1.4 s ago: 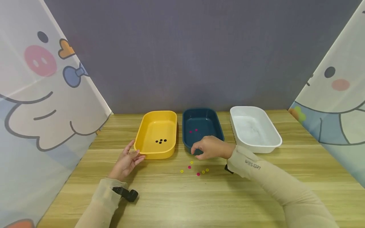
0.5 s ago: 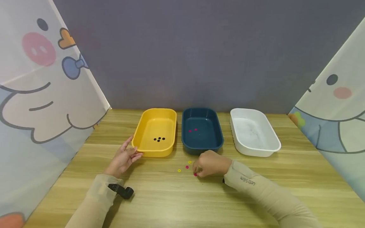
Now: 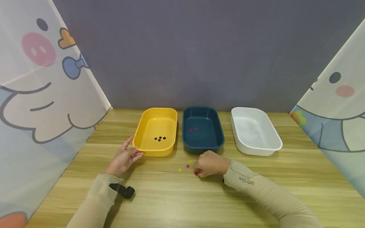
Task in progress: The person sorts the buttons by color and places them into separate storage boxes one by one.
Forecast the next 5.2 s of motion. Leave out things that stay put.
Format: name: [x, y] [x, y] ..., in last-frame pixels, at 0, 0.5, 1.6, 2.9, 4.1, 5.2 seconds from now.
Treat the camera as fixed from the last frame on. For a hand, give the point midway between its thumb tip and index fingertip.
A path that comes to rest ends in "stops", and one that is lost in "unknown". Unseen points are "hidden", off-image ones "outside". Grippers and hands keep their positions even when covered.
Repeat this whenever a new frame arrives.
pink button: [196, 174] [196, 174] [197, 173] [201, 154] [197, 131] [194, 113]
right hand: [199, 177] [199, 177] [200, 176] [202, 157] [197, 132] [194, 113]

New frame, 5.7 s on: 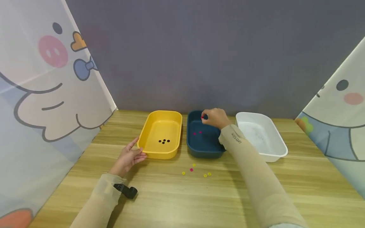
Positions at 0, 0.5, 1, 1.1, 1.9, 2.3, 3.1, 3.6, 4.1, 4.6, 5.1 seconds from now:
pink button: [202, 118] [200, 122] [200, 126] [200, 127] [198, 130] [199, 130] [199, 136] stops
right hand: [203, 118] [200, 124] [200, 129] [200, 130] [199, 134] [199, 134] [193, 131] [182, 142] [187, 159] [189, 170] [195, 175]

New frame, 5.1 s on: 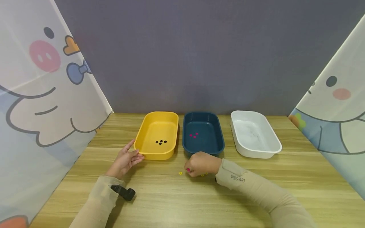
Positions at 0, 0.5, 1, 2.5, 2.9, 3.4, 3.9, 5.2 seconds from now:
pink button: [188, 170] [188, 170] [189, 170] [190, 170] [189, 168] [190, 159] [193, 147] [193, 125]
right hand: [192, 174] [192, 175] [192, 174] [195, 173] [194, 170] [195, 163] [198, 149] [195, 129]

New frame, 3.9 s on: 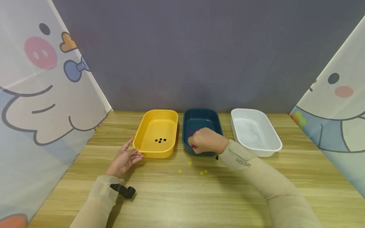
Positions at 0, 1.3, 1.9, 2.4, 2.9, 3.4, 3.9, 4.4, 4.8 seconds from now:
pink button: [192, 146] [193, 124] [197, 117] [200, 114] [199, 117] [200, 122] [201, 126] [201, 129] [201, 129]
right hand: [197, 148] [195, 127] [199, 119] [201, 117] [200, 119] [201, 124] [202, 130] [194, 122] [191, 128]

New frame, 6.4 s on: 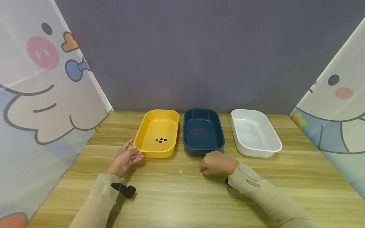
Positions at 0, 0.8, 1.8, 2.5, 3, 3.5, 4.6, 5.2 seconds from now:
yellow button: [202, 174] [202, 174] [201, 172] [203, 169] [213, 168] [226, 168] [251, 123] [244, 111]
right hand: [204, 176] [207, 177] [206, 175] [208, 173] [217, 172] [229, 171] [257, 122] [249, 112]

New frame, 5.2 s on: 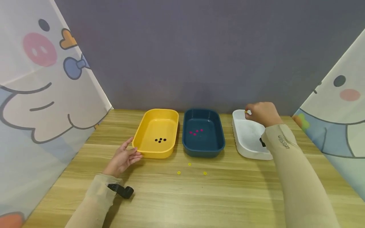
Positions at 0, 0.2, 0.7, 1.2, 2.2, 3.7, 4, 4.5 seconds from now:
yellow button: [246, 112] [247, 112] [249, 113] [247, 117] [243, 127] hidden [240, 137] [240, 137]
right hand: [250, 112] [251, 112] [252, 114] [249, 119] [246, 129] [223, 133] [211, 168] [206, 177]

